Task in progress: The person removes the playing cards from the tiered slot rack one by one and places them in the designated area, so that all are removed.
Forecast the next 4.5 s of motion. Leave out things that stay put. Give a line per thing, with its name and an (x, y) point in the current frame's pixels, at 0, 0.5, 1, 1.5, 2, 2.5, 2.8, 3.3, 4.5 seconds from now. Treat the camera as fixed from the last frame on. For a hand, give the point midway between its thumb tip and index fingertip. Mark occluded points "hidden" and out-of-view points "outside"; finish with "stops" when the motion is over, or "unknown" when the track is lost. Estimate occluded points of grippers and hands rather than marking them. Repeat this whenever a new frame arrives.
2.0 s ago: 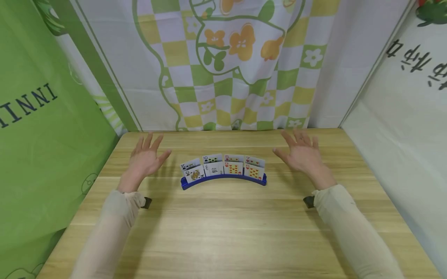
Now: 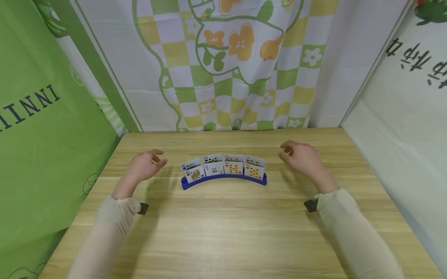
left hand: (169, 156) (172, 159) (171, 163) (170, 167) (172, 171) (175, 174) (176, 175) (181, 178) (186, 182)
right hand: (282, 150) (281, 152) (280, 156) (280, 158) (280, 163) (278, 169) (276, 170) (273, 171) (268, 171)

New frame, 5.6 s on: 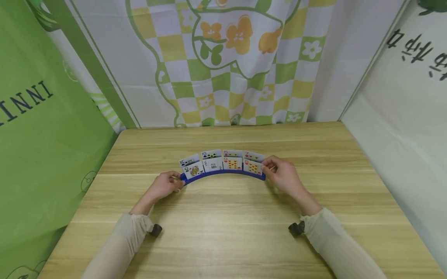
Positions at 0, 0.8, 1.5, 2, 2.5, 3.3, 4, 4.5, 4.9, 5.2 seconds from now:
ten of hearts playing card: (254, 167) (256, 167) (262, 170) (267, 173) (274, 173) (280, 169) (277, 161) (276, 156) stops
right hand: (265, 166) (267, 163) (273, 164) (278, 164) (285, 162) (290, 156) (287, 149) (285, 145) stops

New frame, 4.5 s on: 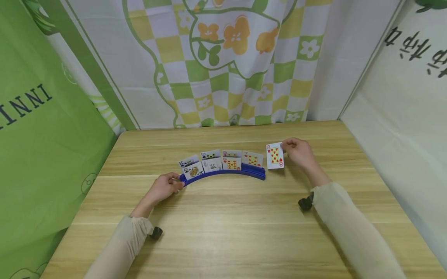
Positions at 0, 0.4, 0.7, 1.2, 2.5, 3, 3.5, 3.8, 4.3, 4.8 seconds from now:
right hand: (284, 144) (283, 143) (283, 143) (284, 144) (284, 146) (282, 146) (279, 148) (277, 149) (276, 150) (274, 152)

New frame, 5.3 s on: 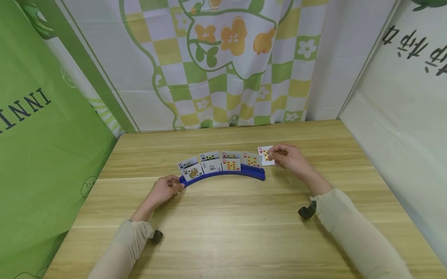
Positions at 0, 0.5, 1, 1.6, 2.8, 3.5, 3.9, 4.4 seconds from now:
seven of hearts playing card: (251, 160) (251, 160) (252, 159) (253, 159) (260, 158) (266, 155) (269, 154) (274, 151)
right hand: (271, 154) (268, 157) (264, 158) (264, 158) (270, 149) (275, 145) (277, 143) (283, 140)

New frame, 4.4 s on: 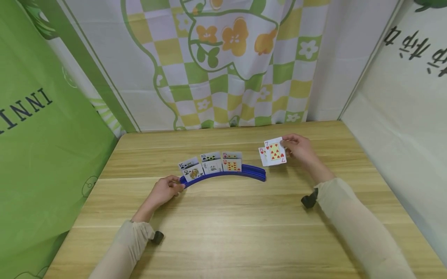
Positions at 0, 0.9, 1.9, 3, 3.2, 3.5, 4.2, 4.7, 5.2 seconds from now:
seven of hearts playing card: (275, 151) (282, 151) (285, 153) stops
right hand: (284, 140) (289, 140) (292, 144) (292, 146) (290, 146) (287, 146) (280, 147) (276, 149) (272, 151)

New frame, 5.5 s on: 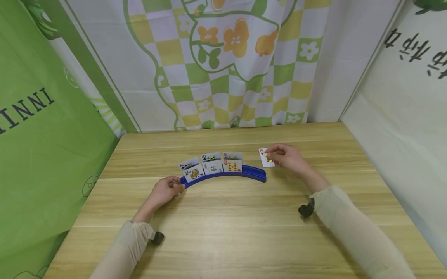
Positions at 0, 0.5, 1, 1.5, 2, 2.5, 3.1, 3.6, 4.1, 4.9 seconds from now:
right hand: (269, 153) (264, 156) (261, 159) (257, 162) (252, 164) (248, 163) (245, 163) (243, 164) (244, 163) (248, 160)

